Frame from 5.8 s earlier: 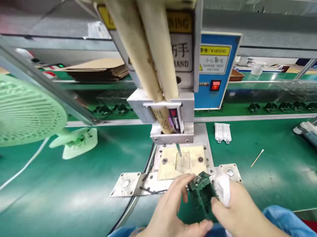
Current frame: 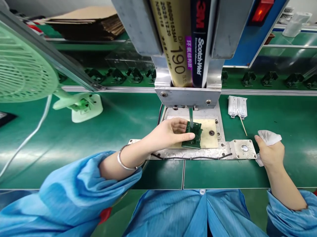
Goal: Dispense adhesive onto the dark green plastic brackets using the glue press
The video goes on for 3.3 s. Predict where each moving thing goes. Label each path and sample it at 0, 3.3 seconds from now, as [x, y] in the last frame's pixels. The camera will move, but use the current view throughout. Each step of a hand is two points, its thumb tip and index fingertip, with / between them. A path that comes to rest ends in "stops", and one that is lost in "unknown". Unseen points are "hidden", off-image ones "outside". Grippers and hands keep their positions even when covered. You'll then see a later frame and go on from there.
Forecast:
white wiping cloth: [268, 138] [222, 151]
dark green plastic bracket: [192, 136] [203, 164]
left hand: [196, 135]/[189, 127] [206, 175]/[196, 145]
right hand: [255, 136]/[258, 134] [208, 159]/[212, 163]

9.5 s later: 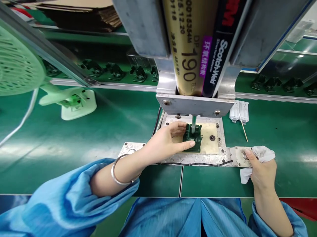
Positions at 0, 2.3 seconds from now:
white wiping cloth: [263, 155] [229, 157]
dark green plastic bracket: [192, 138] [205, 169]
left hand: [196, 143]/[191, 129] [210, 178]/[202, 153]
right hand: [244, 149]/[253, 155] [215, 161]/[212, 167]

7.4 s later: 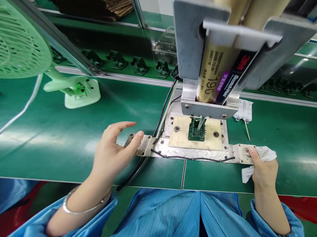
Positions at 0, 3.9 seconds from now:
white wiping cloth: [265, 155] [238, 155]
dark green plastic bracket: [197, 130] [205, 163]
left hand: [144, 132]/[137, 125] [210, 162]/[199, 146]
right hand: [248, 147]/[254, 151] [222, 154]/[217, 156]

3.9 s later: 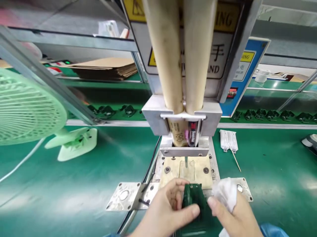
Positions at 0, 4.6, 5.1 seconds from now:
white wiping cloth: [225, 194] [253, 200] [113, 172]
dark green plastic bracket: [196, 209] [228, 210] [90, 189]
right hand: [209, 196]/[207, 198] [243, 197]/[246, 204] [109, 184]/[120, 178]

